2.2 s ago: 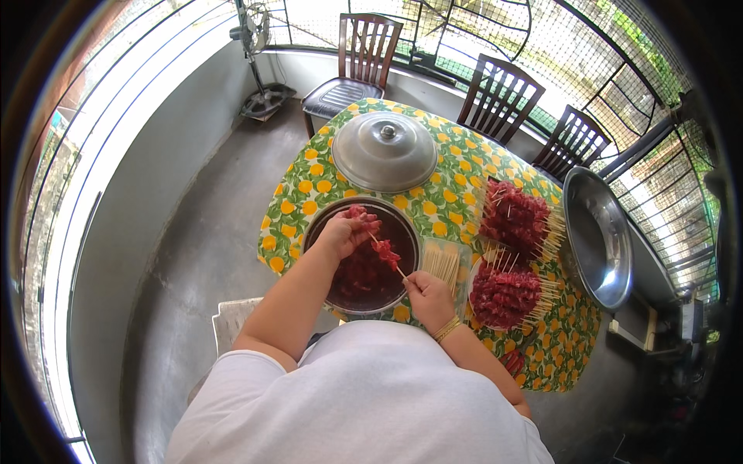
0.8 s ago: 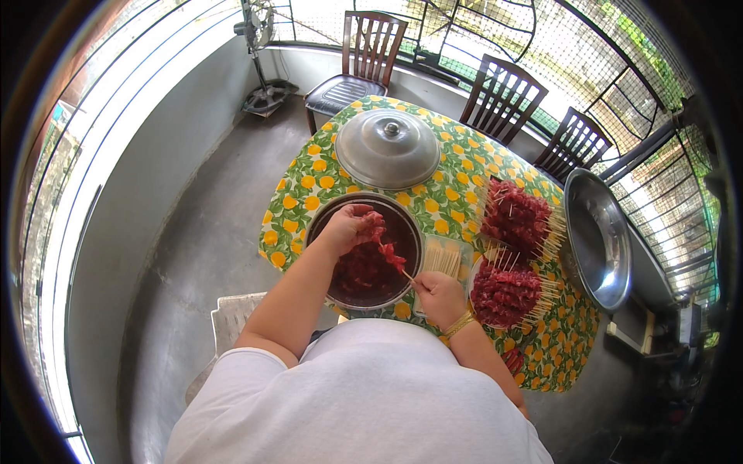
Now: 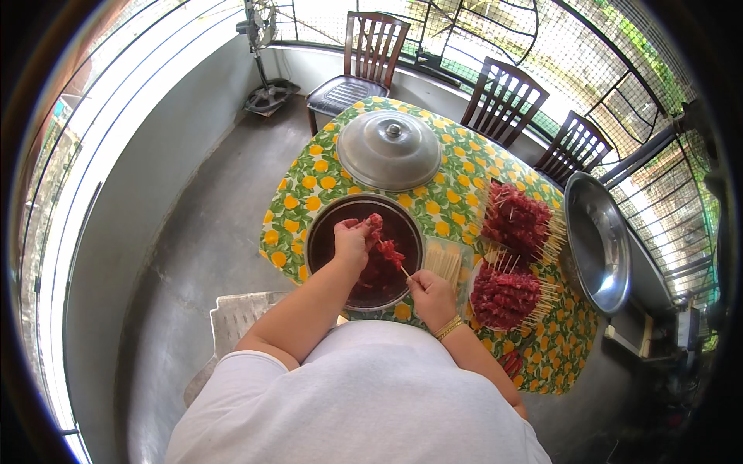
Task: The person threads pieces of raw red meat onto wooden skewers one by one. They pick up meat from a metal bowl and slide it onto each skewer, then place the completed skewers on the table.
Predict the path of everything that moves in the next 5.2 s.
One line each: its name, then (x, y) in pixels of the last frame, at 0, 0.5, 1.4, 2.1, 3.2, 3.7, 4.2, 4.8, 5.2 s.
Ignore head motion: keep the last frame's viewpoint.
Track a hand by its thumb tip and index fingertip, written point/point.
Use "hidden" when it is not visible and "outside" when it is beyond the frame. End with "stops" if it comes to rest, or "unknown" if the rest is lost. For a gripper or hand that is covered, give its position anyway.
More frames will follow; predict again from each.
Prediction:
wooden skewer with red meat: (391, 254) (395, 260) (399, 251) (396, 251) (392, 244) (392, 241) (388, 243) (400, 244) (407, 247)
left hand: (366, 219)/(360, 218) (373, 222)/(376, 222) (383, 215)/(381, 215) (377, 210)/(376, 209) (373, 204)/(377, 203) (378, 201)/(389, 207) (366, 197)/(378, 212) (397, 239)/(393, 238) (366, 267)/(372, 263)
right hand: (411, 281)/(412, 282) (417, 284)/(420, 287) (419, 280)/(422, 282) (414, 283)/(416, 286) (411, 276)/(408, 282) (402, 275)/(399, 280) (396, 274)/(398, 274) (411, 274)/(408, 279) (419, 278)/(414, 281)

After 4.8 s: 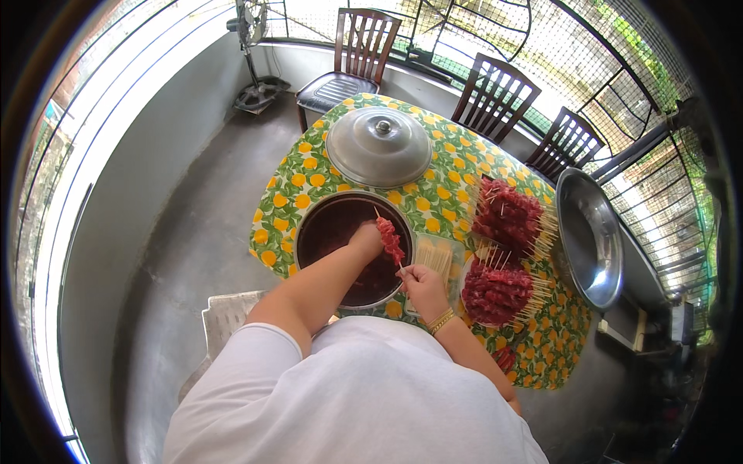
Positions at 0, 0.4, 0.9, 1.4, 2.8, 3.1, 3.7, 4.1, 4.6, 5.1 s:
piece of raw red meat: hidden hidden hidden hidden hidden (355, 235) (357, 217) (357, 209) (365, 210) (371, 210)
left hand: (387, 236)/(384, 235) (357, 265)/(363, 261) (350, 242)/(356, 232) (342, 239)/(344, 232) (359, 275)/(363, 269) (357, 228)/(360, 228) (358, 210)/(363, 206) (361, 207)/(364, 200) (369, 207)/(369, 202) (370, 206)/(372, 203)

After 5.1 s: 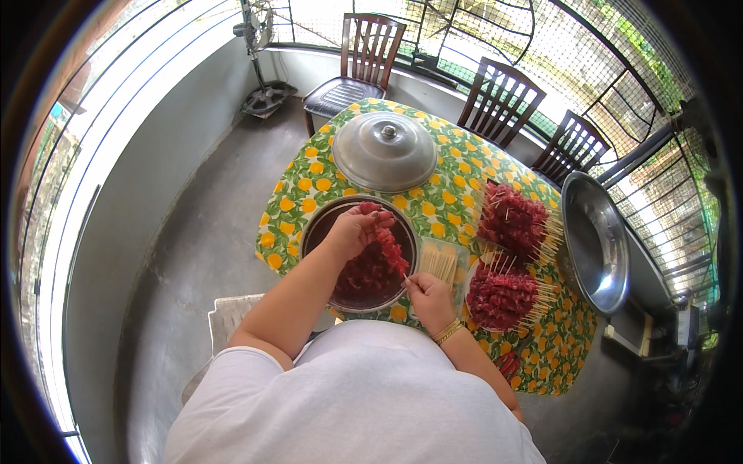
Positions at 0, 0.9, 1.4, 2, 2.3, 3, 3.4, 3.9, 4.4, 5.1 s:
wooden skewer with red meat: (390, 249) (390, 246) (389, 242) (391, 246) (391, 246) (389, 243) (389, 243) (390, 241) (396, 239) (400, 233)
left hand: (375, 210)/(377, 207) (374, 205)/(381, 209) (366, 203)/(381, 208) (373, 208)/(386, 214) (374, 212)/(387, 216) (369, 204)/(373, 207) (372, 205)/(372, 207) (376, 208)/(380, 214) (364, 205)/(361, 211) (384, 222)/(386, 216)

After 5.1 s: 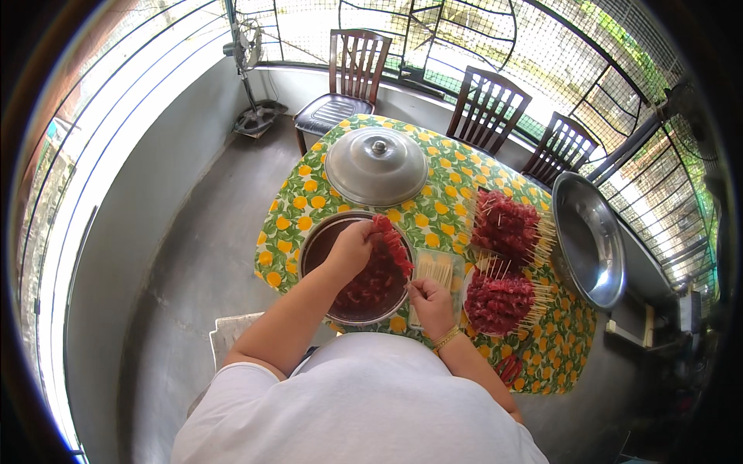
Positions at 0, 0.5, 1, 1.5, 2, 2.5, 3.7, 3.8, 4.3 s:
wooden skewer with red meat: (395, 246) (387, 246) (387, 245) (387, 249) (381, 253) (509, 289) stops
left hand: (379, 236)/(381, 230) (378, 226)/(383, 229) (373, 231)/(373, 228) (380, 220)/(380, 224) (387, 239)/(391, 233) (353, 285)/(346, 277) (339, 266)/(343, 257) (342, 267)/(346, 257) (338, 276)/(351, 273)
right hand: (409, 287)/(408, 288) (401, 286)/(402, 288) (404, 285)/(409, 286) (402, 287)/(410, 290) (399, 286)/(404, 286) (540, 308)/(543, 306) (422, 305)/(424, 305) (422, 303)/(424, 304) (436, 302)/(438, 300)

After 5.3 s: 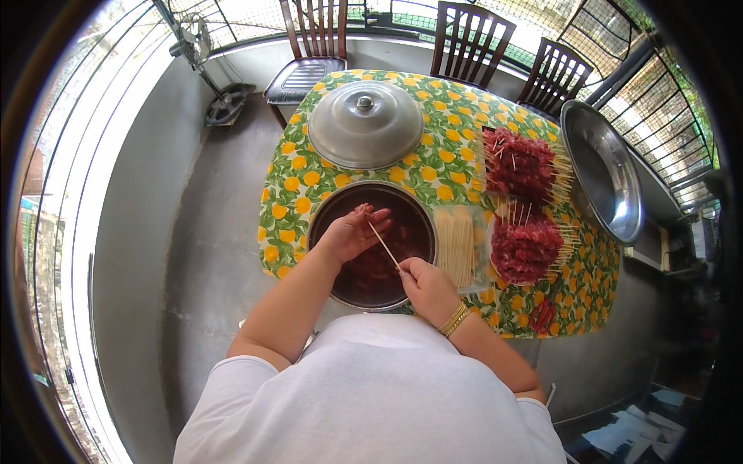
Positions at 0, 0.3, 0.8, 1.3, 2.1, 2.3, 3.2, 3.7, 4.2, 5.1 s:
wooden skewer: (385, 247) (385, 245) (400, 243) (409, 245) (403, 251) (402, 253) (392, 252) stops
strip of raw red meat: (363, 212) (368, 211) (374, 210) (386, 215) (382, 225) (387, 229) (366, 226) (374, 227) stops
left hand: (366, 210)/(368, 208) (365, 207)/(370, 203) (371, 200)/(376, 201) (380, 204)/(386, 208) (371, 212)/(379, 218) (372, 216)/(382, 221) (351, 217)/(362, 218) (366, 220)/(379, 220) (362, 217)/(371, 214) (354, 212)/(368, 214)
right hand: (405, 274)/(404, 269) (407, 273)/(405, 269) (424, 270)/(420, 264) (435, 271)/(430, 266) (425, 272)/(421, 267) (421, 271)/(417, 266) (405, 264)/(407, 267) (409, 267)/(407, 270) (417, 272)/(416, 273) (417, 269)/(417, 266)

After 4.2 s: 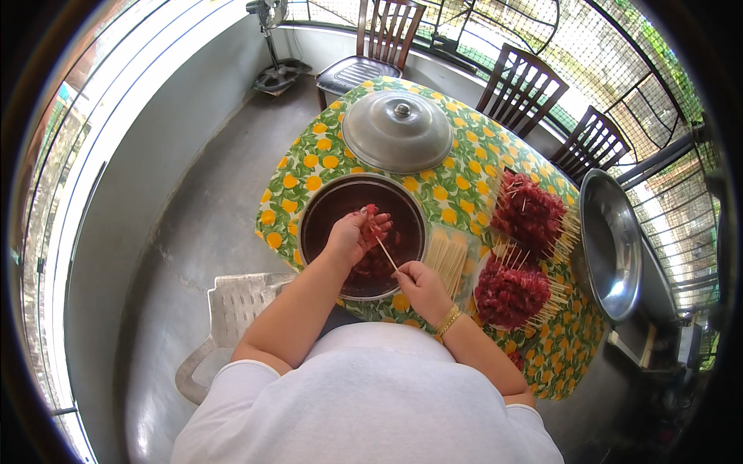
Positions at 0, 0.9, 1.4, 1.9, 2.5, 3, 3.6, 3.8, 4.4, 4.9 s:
right hand: (398, 275)/(397, 277) (399, 272)/(399, 269) (388, 274)/(389, 275) (385, 262)/(381, 268) (403, 264)/(398, 272) (405, 266)/(401, 270) (406, 269)/(403, 273) (408, 268)/(405, 272) (404, 269)/(400, 272) (404, 267)/(403, 267)

